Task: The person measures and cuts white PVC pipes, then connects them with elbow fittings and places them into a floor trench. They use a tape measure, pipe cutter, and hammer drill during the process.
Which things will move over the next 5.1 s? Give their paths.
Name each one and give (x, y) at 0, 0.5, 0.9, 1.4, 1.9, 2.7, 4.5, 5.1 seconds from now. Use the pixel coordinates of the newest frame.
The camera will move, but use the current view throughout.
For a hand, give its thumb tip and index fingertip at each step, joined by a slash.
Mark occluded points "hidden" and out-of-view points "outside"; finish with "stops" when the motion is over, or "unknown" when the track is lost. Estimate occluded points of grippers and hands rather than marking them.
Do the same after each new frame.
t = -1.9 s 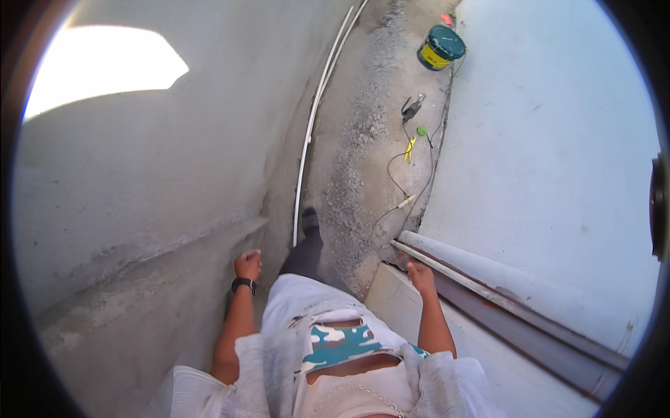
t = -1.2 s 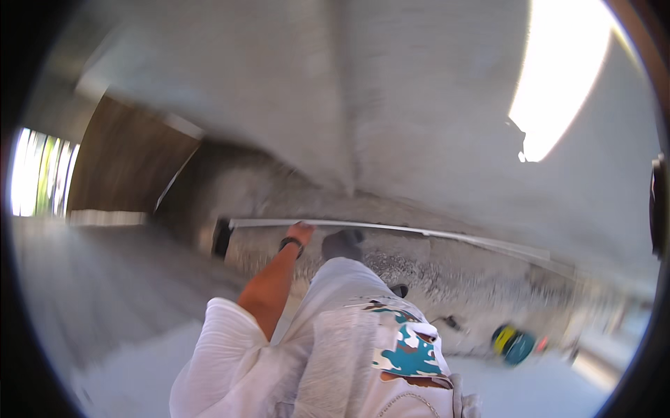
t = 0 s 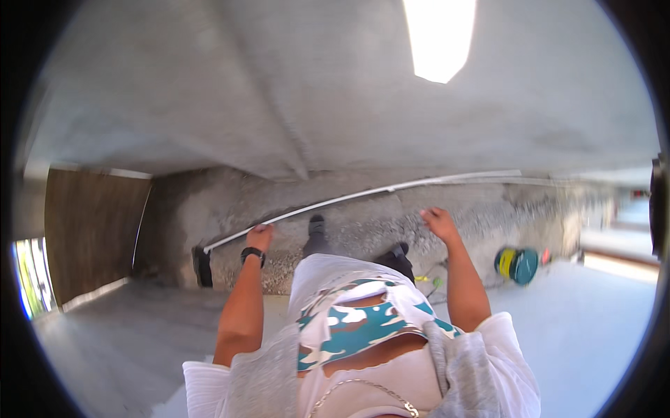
long white PVC pipe with elbow: (354, 195) (354, 195) (354, 195) (354, 195) (354, 195) (354, 195) (253, 225) (251, 228)
left hand: (270, 222)/(271, 230) (401, 234)/(394, 234) (324, 274)/(323, 276) (240, 314)/(245, 315) (222, 328)/(226, 329) (182, 260)/(183, 254) (238, 225)/(241, 226) (236, 226)/(239, 228)
right hand: (423, 213)/(425, 217) (456, 263)/(454, 267) (449, 252)/(450, 249) (273, 235)/(279, 232) (157, 220)/(163, 218) (121, 238)/(123, 236) (216, 237)/(214, 233) (215, 236)/(214, 233)

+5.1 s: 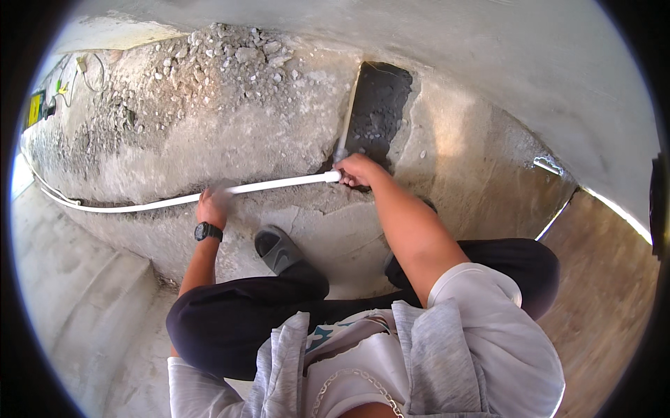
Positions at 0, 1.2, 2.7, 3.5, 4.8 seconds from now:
short white PVC pipe with elbow: (350, 113) (358, 99) hidden hidden hidden
long white PVC pipe with elbow: (157, 205) (164, 190) stops
left hand: (228, 196)/(226, 186) (228, 189)/(222, 182) (235, 217)/(230, 209) (140, 392)/(133, 376) (50, 243)/(55, 244)
right hand: (336, 165)/(336, 174) (332, 144)/(336, 142) (375, 180)/(379, 183) unknown

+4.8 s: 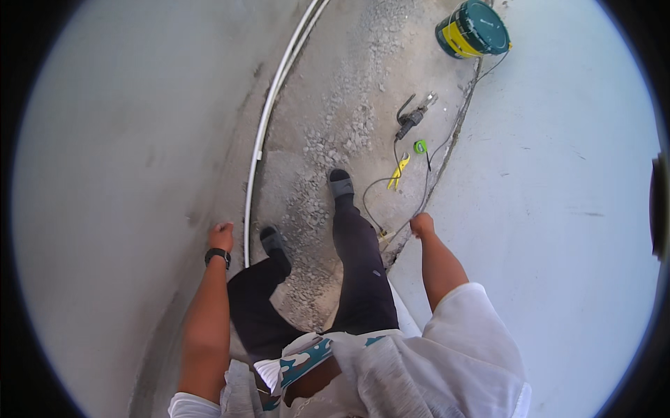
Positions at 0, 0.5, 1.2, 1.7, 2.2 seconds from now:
yellow pipe cutter: (399, 171) (400, 175) (353, 107) (278, 124) (300, 135)
left hand: (231, 224)/(229, 225) (275, 172)/(270, 174) (314, 135)/(322, 129) (275, 146)/(279, 138) (272, 161)/(277, 160)
right hand: (412, 218)/(413, 224) (396, 182)/(402, 179) (353, 118)/(351, 111) (276, 140)/(270, 132) (295, 141)/(305, 130)

